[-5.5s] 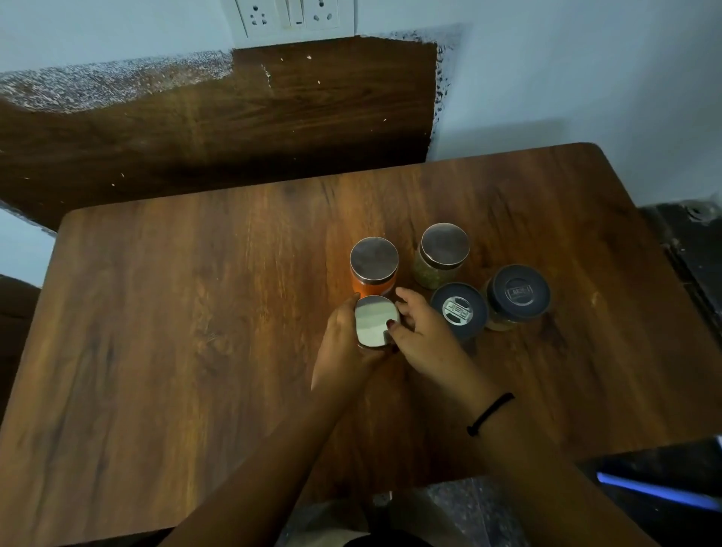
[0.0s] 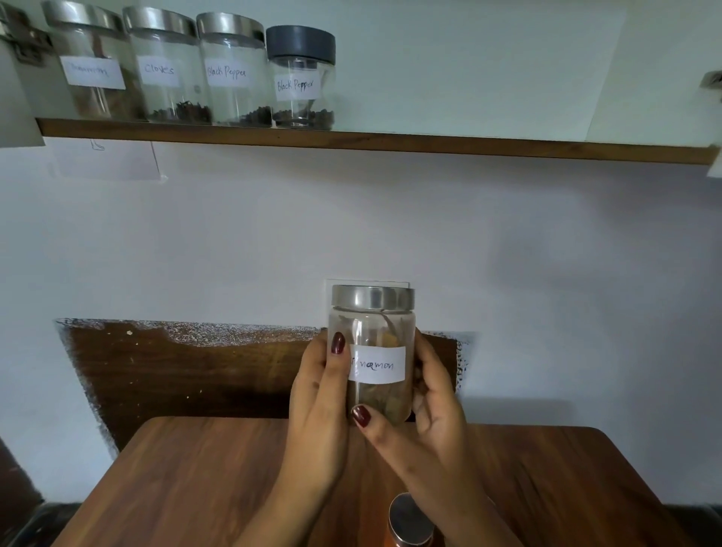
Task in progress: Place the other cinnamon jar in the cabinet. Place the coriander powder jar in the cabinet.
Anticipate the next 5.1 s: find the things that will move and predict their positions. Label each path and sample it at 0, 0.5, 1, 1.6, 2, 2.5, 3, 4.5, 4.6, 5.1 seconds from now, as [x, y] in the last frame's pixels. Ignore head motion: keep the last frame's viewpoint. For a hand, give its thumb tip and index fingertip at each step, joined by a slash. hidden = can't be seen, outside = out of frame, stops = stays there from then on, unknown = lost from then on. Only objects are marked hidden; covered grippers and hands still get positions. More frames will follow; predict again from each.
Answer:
steel-lidded cinnamon jar: [373, 354] [408, 262] [405, 105] [379, 67] [372, 75] [371, 81] [368, 80] hidden hidden hidden
right hand: [355, 414]/[403, 327] [389, 319]/[437, 243] [388, 156]/[435, 87] [370, 100]/[399, 55] [369, 106]/[393, 65] [373, 116]/[405, 81] [375, 108]/[400, 87] [456, 363]/[434, 377] [463, 401]/[443, 416] [517, 504]/[497, 515]

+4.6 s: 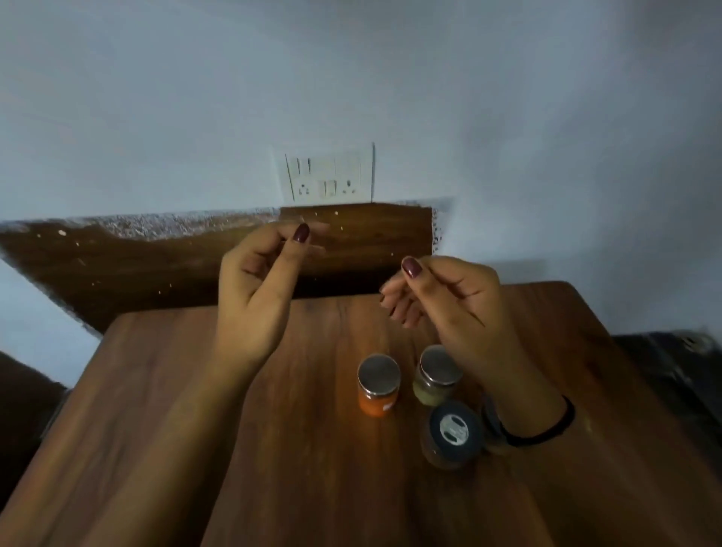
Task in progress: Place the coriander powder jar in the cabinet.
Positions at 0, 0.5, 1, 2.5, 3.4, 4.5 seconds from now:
grey-lidded coriander powder jar: [451, 436] [451, 436] [453, 429] [393, 393] [370, 336] [319, 206]
left hand: [299, 231]/[323, 230] [374, 342]/[384, 335] [418, 443]/[416, 416] [398, 427]/[383, 370] [322, 311]/[357, 303] [309, 204]/[342, 209]
right hand: [410, 262]/[386, 281] [471, 359]/[452, 369] [426, 442]/[461, 388] [384, 360]/[389, 315] [395, 336]/[381, 311] [380, 204]/[406, 174]

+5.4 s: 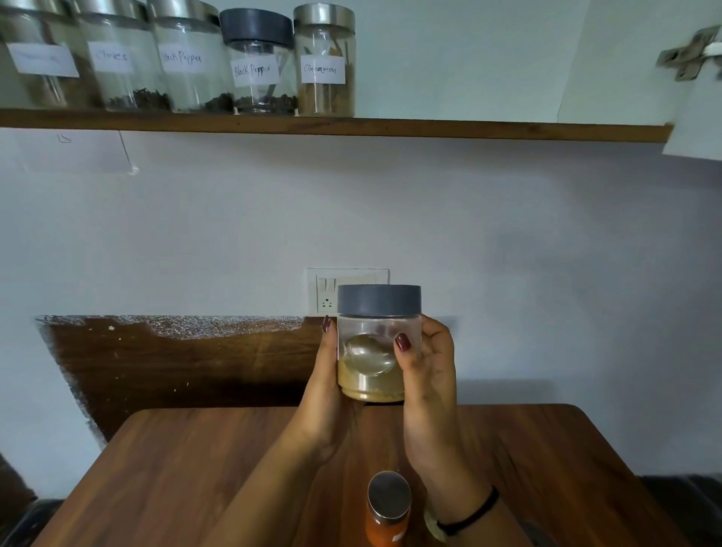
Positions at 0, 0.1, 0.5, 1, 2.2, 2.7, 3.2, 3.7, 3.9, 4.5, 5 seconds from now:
grey-lidded coriander powder jar: [378, 343] [378, 344] [375, 333] [391, 334] [388, 303] [417, 220] [421, 102] [420, 40] [409, 40] [393, 63] [390, 65]
left hand: [337, 322]/[386, 321] [336, 324]/[384, 320] [350, 326]/[370, 332] [337, 310]/[370, 308] [353, 284]/[383, 280] [403, 272]/[367, 219] [397, 161]/[378, 112] [392, 97]/[381, 45] [391, 93]/[375, 46] [363, 97]/[361, 76] [363, 96]/[360, 82]
right hand: [393, 340]/[404, 315] [401, 332]/[407, 312] [395, 346]/[427, 303] [418, 338]/[421, 308] [383, 356]/[410, 301] [404, 278]/[441, 239] [417, 169]/[448, 128] [409, 101]/[438, 69] [403, 96]/[430, 68] [389, 107]/[415, 85] [391, 99]/[415, 78]

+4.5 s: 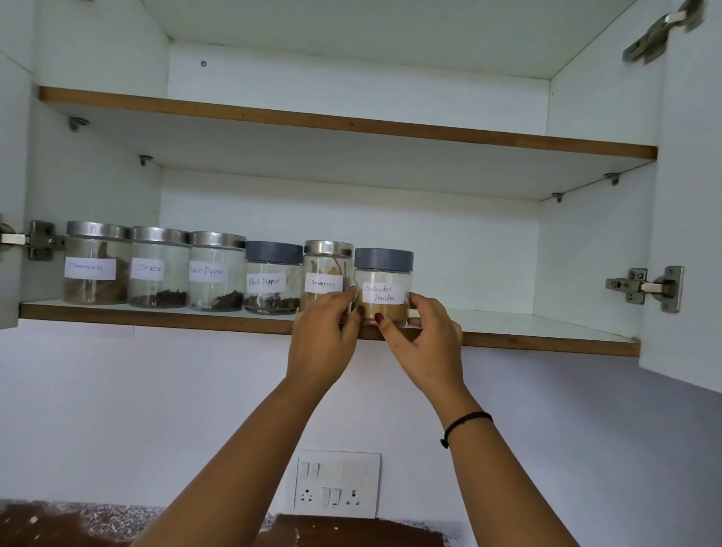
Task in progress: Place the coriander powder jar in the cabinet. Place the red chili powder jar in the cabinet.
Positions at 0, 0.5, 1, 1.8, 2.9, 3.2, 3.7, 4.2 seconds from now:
left hand: [356, 307]/[355, 289] [356, 306]/[355, 294] [353, 306]/[355, 289] [354, 338]/[366, 326] outside outside outside outside
right hand: [379, 317]/[402, 298] [381, 309]/[403, 289] [382, 306]/[410, 289] [410, 363]/[400, 349] outside outside outside outside

